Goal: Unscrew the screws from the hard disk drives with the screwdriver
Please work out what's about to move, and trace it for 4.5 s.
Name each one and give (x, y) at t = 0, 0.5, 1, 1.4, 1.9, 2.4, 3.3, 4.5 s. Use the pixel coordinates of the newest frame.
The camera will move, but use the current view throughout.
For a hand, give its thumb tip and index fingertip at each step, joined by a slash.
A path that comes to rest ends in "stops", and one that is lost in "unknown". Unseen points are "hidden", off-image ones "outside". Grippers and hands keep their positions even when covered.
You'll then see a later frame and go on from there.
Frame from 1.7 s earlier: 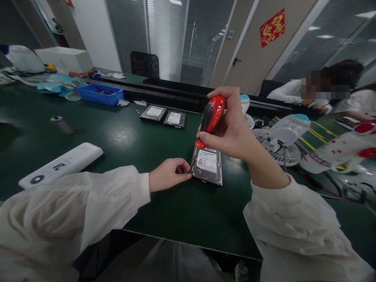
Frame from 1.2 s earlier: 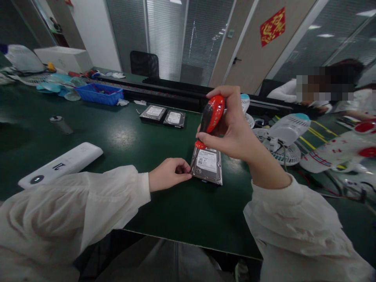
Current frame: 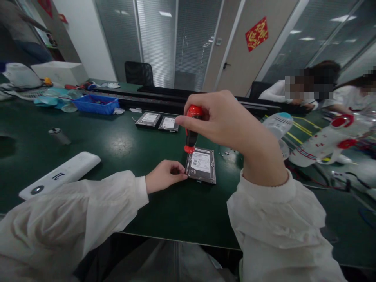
red and black screwdriver: (192, 135) (197, 134) (194, 134) (192, 134) (195, 134) (196, 134) (196, 135) (200, 135)
right hand: (181, 121)/(187, 121) (188, 122)/(190, 122) (187, 124)/(180, 116) (183, 125)/(181, 116) (185, 121)/(188, 118) (188, 120)/(183, 112) (187, 125)/(181, 113) (193, 125)/(196, 121)

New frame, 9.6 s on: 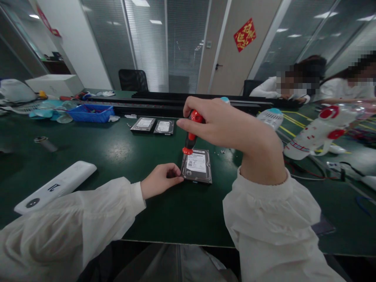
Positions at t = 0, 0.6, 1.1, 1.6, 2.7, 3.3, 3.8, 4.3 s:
right hand: (181, 125)/(185, 121) (183, 131)/(188, 127) (177, 129)/(189, 129) (177, 125)/(190, 128) (184, 129)/(183, 122) (181, 126)/(187, 121) (183, 128)/(186, 122) (183, 131)/(183, 128)

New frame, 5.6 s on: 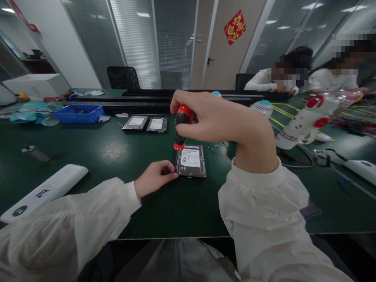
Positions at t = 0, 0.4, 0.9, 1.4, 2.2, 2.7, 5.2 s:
left hand: (179, 174)/(173, 175) (179, 174)/(173, 174) (179, 174)/(173, 174) (179, 174)/(173, 175) (179, 174)/(173, 175) (179, 174)/(173, 175) (209, 141)/(206, 143)
right hand: (174, 127)/(174, 118) (172, 127)/(167, 114) (170, 126)/(174, 118) (165, 123)/(177, 122) (173, 124)/(182, 119) (182, 137)/(177, 118) unknown

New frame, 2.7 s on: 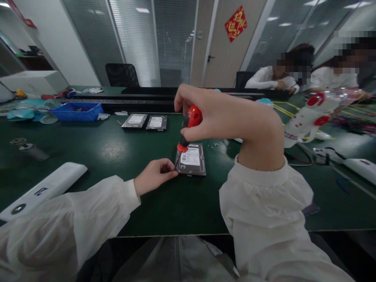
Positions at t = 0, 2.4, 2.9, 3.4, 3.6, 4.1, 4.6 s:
red and black screwdriver: (187, 134) hidden hidden (303, 64) (246, 90) (245, 118) (217, 106)
hard disk drive with white label: (190, 159) (190, 159) (192, 158) (188, 159) (184, 161) (180, 161) (183, 165)
left hand: (179, 173)/(173, 173) (209, 139)/(206, 142) (197, 178)/(200, 168) (191, 176)/(194, 169) (189, 179)/(191, 171) (188, 192)/(187, 190) (186, 149)/(188, 149)

